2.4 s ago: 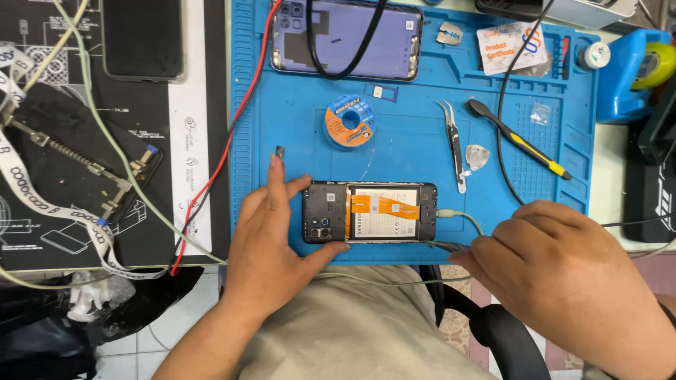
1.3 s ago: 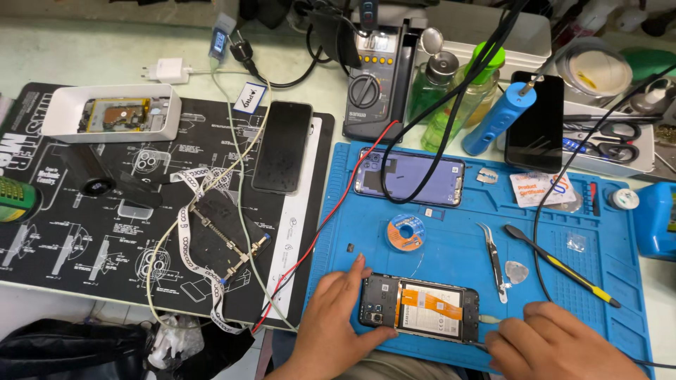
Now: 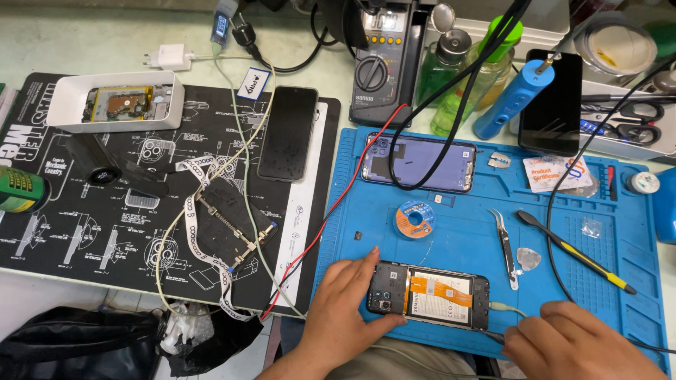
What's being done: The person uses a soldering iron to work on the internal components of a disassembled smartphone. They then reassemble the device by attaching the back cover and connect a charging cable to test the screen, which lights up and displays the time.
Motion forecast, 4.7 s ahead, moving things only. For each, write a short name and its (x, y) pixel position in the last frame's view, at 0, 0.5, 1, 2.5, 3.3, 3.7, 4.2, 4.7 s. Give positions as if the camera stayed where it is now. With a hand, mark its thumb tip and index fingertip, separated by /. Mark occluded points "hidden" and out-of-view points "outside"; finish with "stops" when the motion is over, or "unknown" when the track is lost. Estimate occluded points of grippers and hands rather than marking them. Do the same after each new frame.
silver precision screwdriver: (496, 338) (496, 320) (475, 328) (471, 282) (393, 265) hidden hidden hidden
left hand: (402, 324)/(373, 247) (425, 336)/(428, 308) (426, 326)/(421, 317) (389, 333)/(351, 234) (391, 326)/(350, 237) (392, 327)/(349, 239) (393, 328)/(351, 242) (394, 330)/(354, 244)
right hand: (531, 360)/(524, 345) (505, 335)/(517, 316) (479, 342)/(490, 322) (487, 301)/(485, 276) (406, 285)/(404, 273) (389, 286)/(388, 272) (401, 284)/(418, 278) (381, 293)/(395, 279)

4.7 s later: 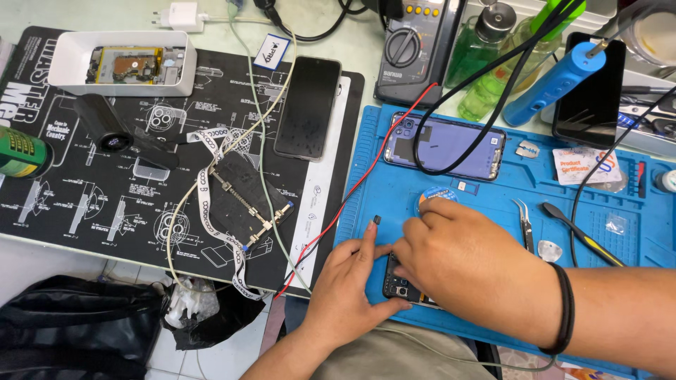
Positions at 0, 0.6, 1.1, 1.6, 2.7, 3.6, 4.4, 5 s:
silver precision screwdriver: hidden hidden (458, 305) (477, 312) (479, 311) (482, 311) (483, 315) (410, 249)
left hand: (405, 309)/(369, 221) (407, 313)/(380, 230) (416, 308)/(418, 294) (435, 322)/(437, 304) (427, 311)/(428, 299) (418, 305)/(416, 294) (416, 346)/(403, 255) (398, 314)/(357, 228)
right hand: (399, 273)/(414, 259) (441, 278)/(429, 266) (491, 331)/(480, 313) (490, 327)/(498, 305) (493, 323)/(497, 309) (492, 324)/(496, 304) (501, 325)/(499, 310) (427, 263)/(425, 248)

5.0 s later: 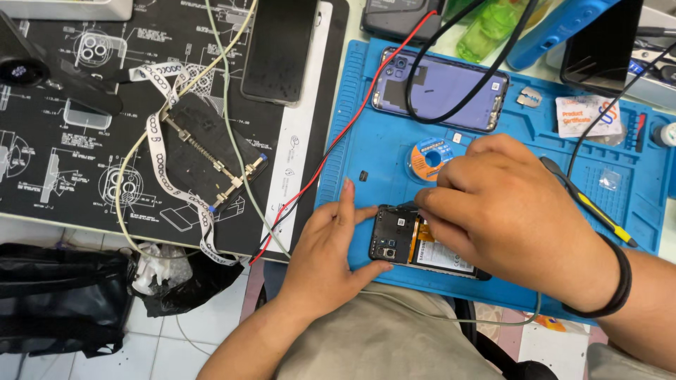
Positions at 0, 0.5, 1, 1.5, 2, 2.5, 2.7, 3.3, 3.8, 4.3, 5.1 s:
silver precision screwdriver: (410, 206) (386, 209) hidden hidden hidden (429, 204) (463, 241) (461, 263) (456, 270) (464, 268) (462, 268)
left hand: (388, 270)/(346, 180) (390, 270)/(352, 182) (387, 267)/(351, 180) (389, 267)/(352, 179) (389, 266)/(350, 175) (394, 274)/(363, 183) (394, 262)/(393, 232) (408, 269)/(407, 252) (407, 272)/(403, 263) (400, 269)/(398, 258) (399, 266)/(398, 254)
right hand: (429, 221)/(428, 206) (405, 215)/(430, 205) (421, 209)/(419, 198) (420, 213)/(421, 205) (396, 217)/(415, 206) (437, 222)/(453, 202) (465, 259)/(480, 237) (470, 283)/(482, 260) (466, 293)/(482, 272) (468, 283)/(484, 259) (464, 283)/(479, 260)

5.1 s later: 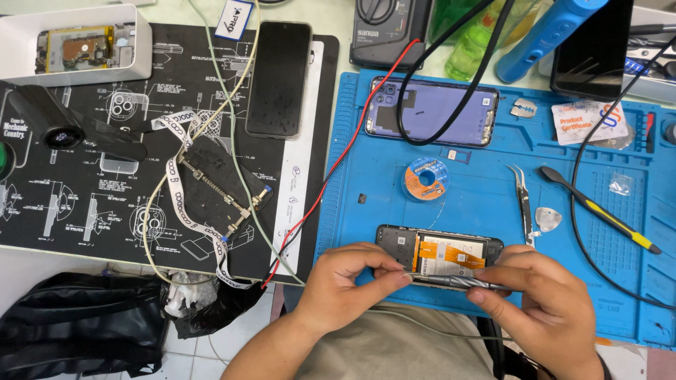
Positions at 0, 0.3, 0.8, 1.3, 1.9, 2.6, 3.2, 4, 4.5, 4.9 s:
silver precision screwdriver: (467, 282) (465, 282) (465, 281) (463, 279) (458, 288) (448, 282) (413, 265) (412, 277) hidden hidden
left hand: (402, 283)/(400, 271) (398, 278)/(401, 269) (396, 281)/(392, 272) (388, 278)/(394, 269) (390, 290)/(393, 281) (386, 285)/(350, 209) (387, 287)/(355, 215) stops
right hand: (470, 297)/(482, 273) (466, 298)/(478, 274) (471, 294)/(484, 274) (467, 288)/(471, 271) (470, 292)/(469, 281) (461, 295)/(473, 284) (428, 275)/(430, 266) (420, 294)/(433, 283) (423, 300)/(388, 276) (408, 296)/(420, 281)

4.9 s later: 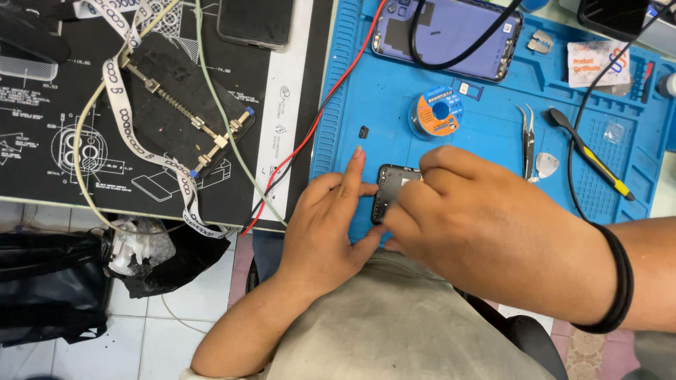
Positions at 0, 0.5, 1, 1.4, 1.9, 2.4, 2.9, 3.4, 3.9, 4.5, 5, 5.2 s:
silver precision screwdriver: hidden hidden (495, 224) (504, 245) (540, 274) (534, 282) (577, 268) (553, 212) (476, 206) (472, 227) (470, 182) (458, 178)
left hand: (378, 231)/(359, 150) (376, 233)/(360, 149) (404, 251)/(402, 208) (415, 254)/(419, 238) (434, 293)/(432, 279) (436, 297)/(438, 286) (411, 271)/(364, 155) (394, 248)/(341, 142) (393, 242)/(342, 145) (388, 238)/(351, 144) stops
right hand: (410, 244)/(428, 227) (412, 235)/(424, 235) (490, 245)/(497, 214) (486, 269)/(506, 251) (518, 301)/(539, 280) (520, 305)/(530, 287) (576, 295)/(589, 275) (558, 237)/(573, 212) (493, 223)/(494, 205) (497, 246)/(496, 232) (489, 192)/(494, 184) (474, 186)/(477, 177)

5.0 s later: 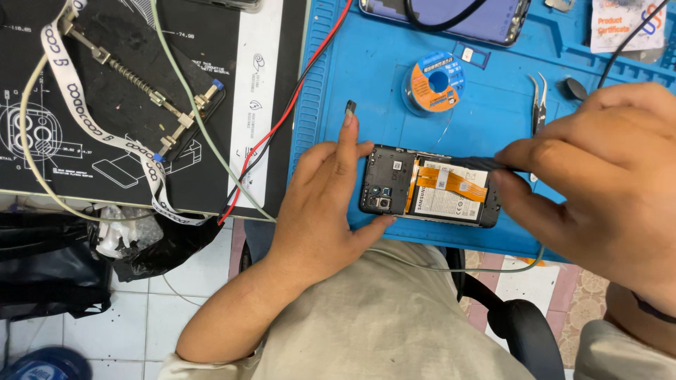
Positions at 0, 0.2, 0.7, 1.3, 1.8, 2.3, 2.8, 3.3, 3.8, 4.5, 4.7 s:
opened black smartphone: (431, 187) (431, 187) (431, 187) (431, 187) (431, 187) (431, 187) (431, 187) (431, 187) (452, 192) (539, 180) (540, 184)
silver precision screwdriver: (484, 164) (470, 159) (428, 149) (448, 148) (446, 151) outside outside outside stops
left hand: (388, 219)/(347, 116) (387, 221)/(347, 118) (387, 219)/(348, 117) (390, 218)/(353, 119) (393, 219)/(355, 117) (398, 220)/(362, 120) (400, 225)/(373, 128) (407, 224)/(378, 124) (406, 233)/(354, 121) (600, 255)/(593, 164) (601, 260)/(591, 179)
right hand: (505, 172)/(512, 163) (488, 165)/(492, 155) (448, 163)/(445, 111) (472, 159)/(494, 150) (473, 164)/(500, 163) outside outside (497, 255)/(533, 180) (480, 246)/(485, 170) (590, 236)/(581, 202) (602, 215)/(590, 202)

